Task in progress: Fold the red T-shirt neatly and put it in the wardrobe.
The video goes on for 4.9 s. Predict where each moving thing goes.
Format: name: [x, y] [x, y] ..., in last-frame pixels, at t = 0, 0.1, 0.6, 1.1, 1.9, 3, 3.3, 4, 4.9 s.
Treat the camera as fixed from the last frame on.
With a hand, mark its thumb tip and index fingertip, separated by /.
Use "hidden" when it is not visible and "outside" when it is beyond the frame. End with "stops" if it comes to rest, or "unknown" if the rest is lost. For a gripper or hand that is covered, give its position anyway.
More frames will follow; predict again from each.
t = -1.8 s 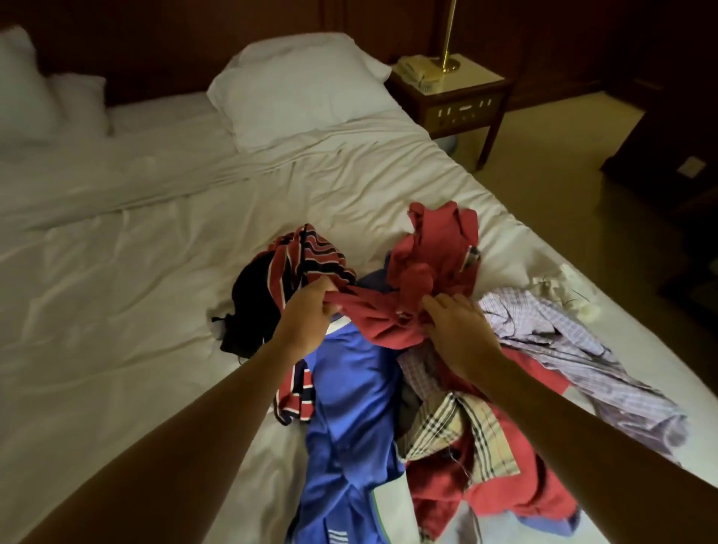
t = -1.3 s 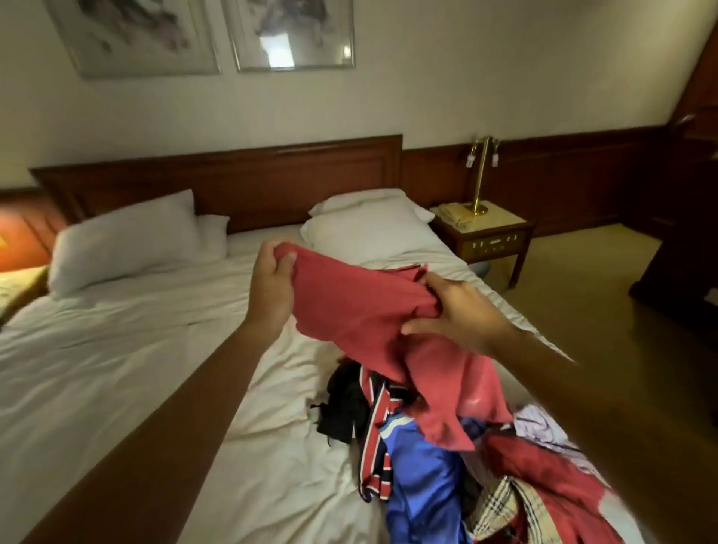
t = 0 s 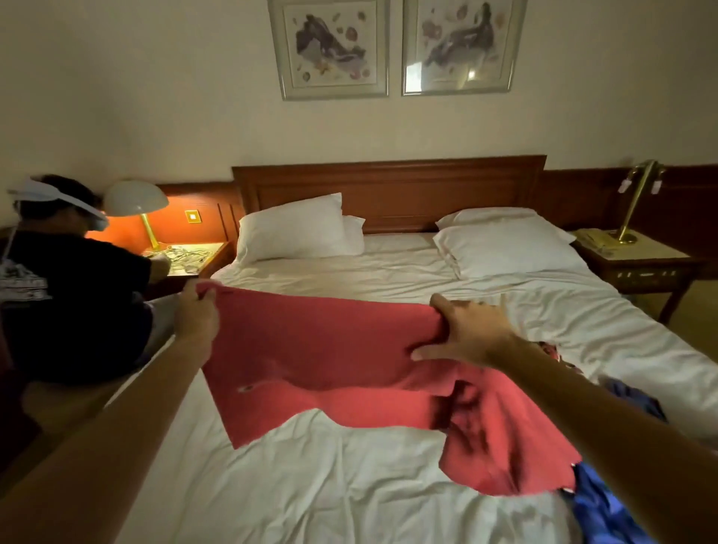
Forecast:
red T-shirt: [376, 370] [364, 404] [380, 484] [379, 518] outside [322, 498] [340, 443] [320, 492] [308, 517]
left hand: [210, 289]/[216, 282] [220, 332]/[222, 325] [318, 502]/[314, 489] [320, 483]/[308, 447] [140, 441]/[162, 428] [228, 407]/[232, 418] [285, 382]/[286, 366] outside/[250, 542] [260, 493]/[249, 489]
right hand: [412, 350]/[439, 317] [412, 387]/[423, 349] [414, 497]/[412, 477] [381, 468]/[403, 445] [424, 472]/[437, 457] [401, 388]/[409, 398] [386, 367]/[396, 343] outside/[373, 534] [325, 511]/[332, 498]

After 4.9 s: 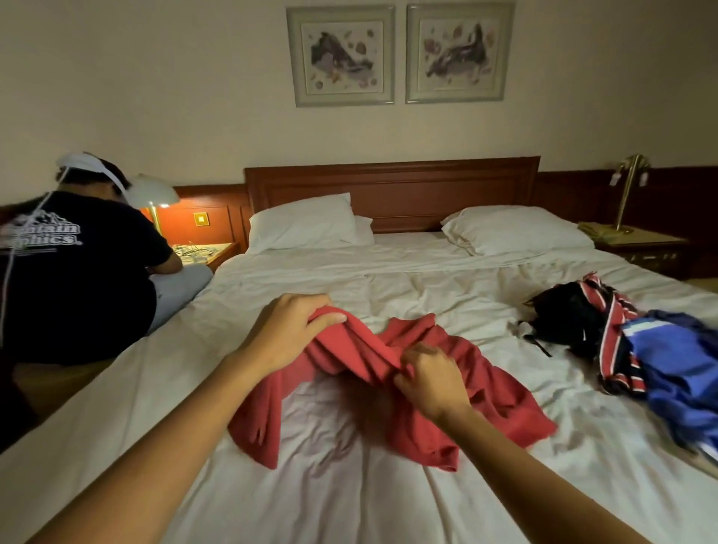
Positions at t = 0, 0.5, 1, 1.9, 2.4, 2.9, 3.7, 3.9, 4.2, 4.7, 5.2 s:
red T-shirt: [387, 365] [392, 333] [380, 355] [355, 284] [354, 413] [358, 412] [341, 439] [352, 438] [350, 439] [347, 437] [376, 422]
left hand: [344, 314]/[328, 320] [264, 310]/[284, 307] [283, 275]/[284, 291] [270, 304]/[272, 307] [265, 480]/[253, 484] [223, 467]/[208, 445] [171, 492]/[173, 483] [172, 505]/[162, 487] [239, 481]/[236, 456] [298, 458]/[281, 431] [373, 382]/[361, 360]
right hand: [399, 375]/[403, 367] [504, 308]/[509, 310] [500, 257]/[505, 283] [454, 291]/[463, 288] [471, 444]/[502, 483] [498, 441]/[490, 423] [528, 488]/[512, 458] [553, 531]/[546, 499] outside/[448, 540] [458, 494]/[455, 498] [465, 366]/[468, 354]

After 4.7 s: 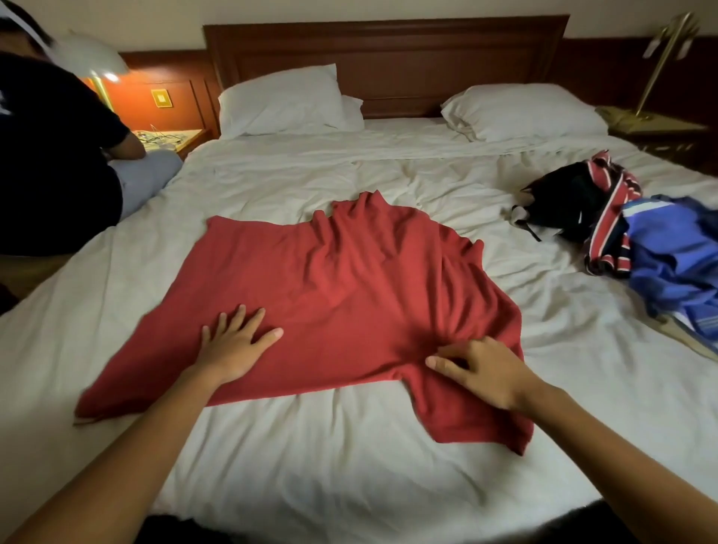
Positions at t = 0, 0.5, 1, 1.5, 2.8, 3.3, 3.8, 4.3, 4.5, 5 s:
red T-shirt: [325, 308] [358, 302] [357, 299] [358, 297] [349, 286] [346, 280] [334, 281] [311, 279] [304, 271] [310, 284]
left hand: [277, 329]/[261, 307] [356, 264]/[344, 243] [354, 263]/[338, 245] [350, 267]/[336, 251] [326, 231]/[314, 218] [327, 233]/[315, 217] [306, 228]/[294, 230] [251, 218]/[228, 231] [228, 223]/[226, 227] [215, 256]/[195, 262]
right hand: [431, 351]/[428, 357] [452, 249]/[455, 238] [488, 251]/[498, 246] [479, 294]/[489, 272] [426, 197]/[428, 195] [386, 188]/[386, 186] [365, 216]/[363, 201] [345, 202]/[350, 186] [314, 228]/[315, 216] [288, 257]/[295, 240]

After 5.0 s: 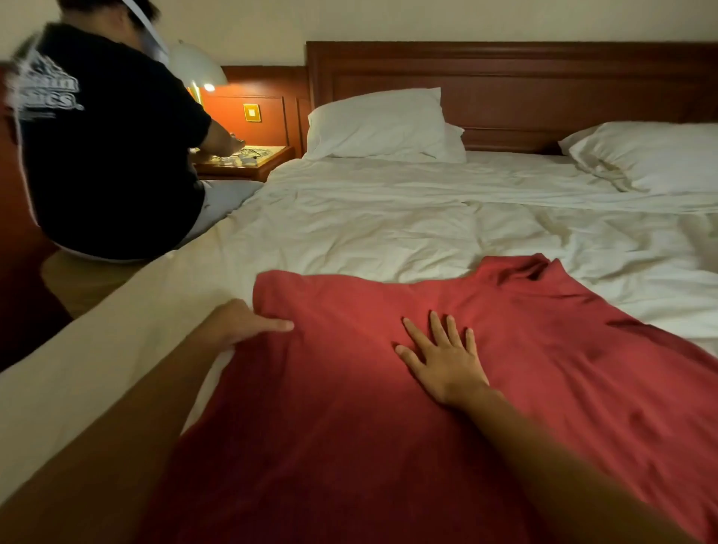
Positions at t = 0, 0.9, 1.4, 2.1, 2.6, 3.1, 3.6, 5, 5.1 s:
red T-shirt: [426, 398] [492, 511] outside outside [498, 405] [497, 398] [504, 407] [530, 435] [542, 470]
left hand: [292, 330]/[261, 327] outside/[186, 448] outside outside [314, 508]/[304, 459] [264, 418]/[270, 425] [201, 403]/[214, 411] [196, 458]/[186, 446] [167, 502]/[162, 489]
right hand: [399, 348]/[406, 316] outside/[599, 510] outside outside [657, 422]/[663, 392] outside outside outside outside

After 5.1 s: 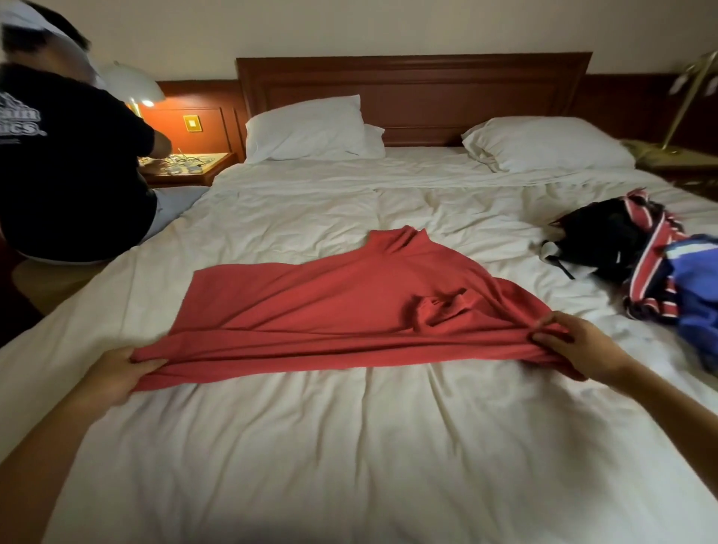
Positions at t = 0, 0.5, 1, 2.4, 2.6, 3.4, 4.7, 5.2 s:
red T-shirt: [359, 312] [361, 334] [349, 327] [350, 329] [351, 333] [329, 340] [357, 354] [348, 351]
left hand: [163, 366]/[159, 365] [230, 369]/[224, 361] [211, 345]/[201, 353] [241, 350]/[229, 325] [247, 330]/[234, 306] [257, 283]/[242, 287] [235, 321]/[234, 315] [217, 298]/[215, 304]
right hand: [536, 340]/[536, 336] [464, 321]/[480, 306] [455, 280]/[457, 272] [432, 351]/[418, 356] [421, 292]/[415, 289] [384, 271]/[398, 261] [412, 299]/[412, 290] [416, 295]/[426, 289]

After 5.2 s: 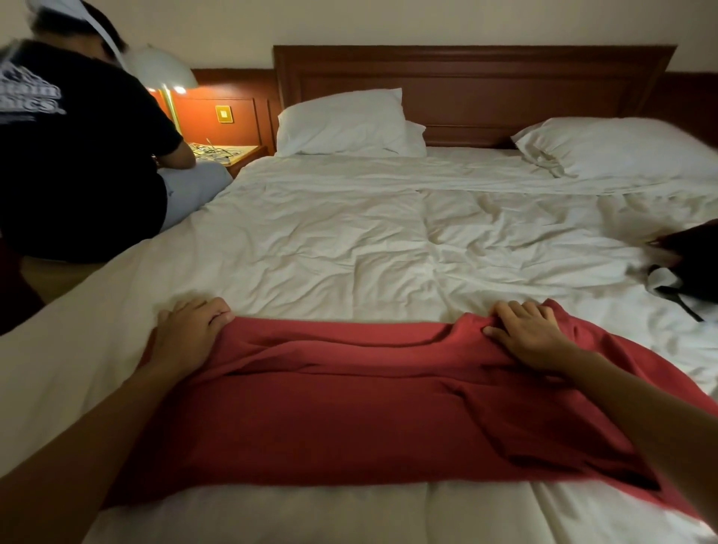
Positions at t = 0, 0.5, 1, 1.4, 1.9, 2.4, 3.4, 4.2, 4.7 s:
red T-shirt: [393, 398] [381, 400] [398, 396] [405, 397] [403, 400] [437, 403] [522, 405] [518, 407] [509, 403]
left hand: [228, 313]/[226, 321] [199, 376]/[211, 364] [219, 345]/[214, 338] [216, 350]/[191, 324] [188, 363]/[178, 344] [225, 330]/[232, 313] [354, 402]/[339, 340] [361, 363]/[358, 341] [353, 354]/[340, 327]
right hand: [485, 328]/[495, 320] [434, 372]/[438, 359] [448, 349]/[439, 331] [458, 354]/[467, 320] [318, 399]/[330, 357] [373, 384]/[375, 353] [393, 434]/[406, 382] [422, 347]/[441, 328] [437, 339]/[438, 317]

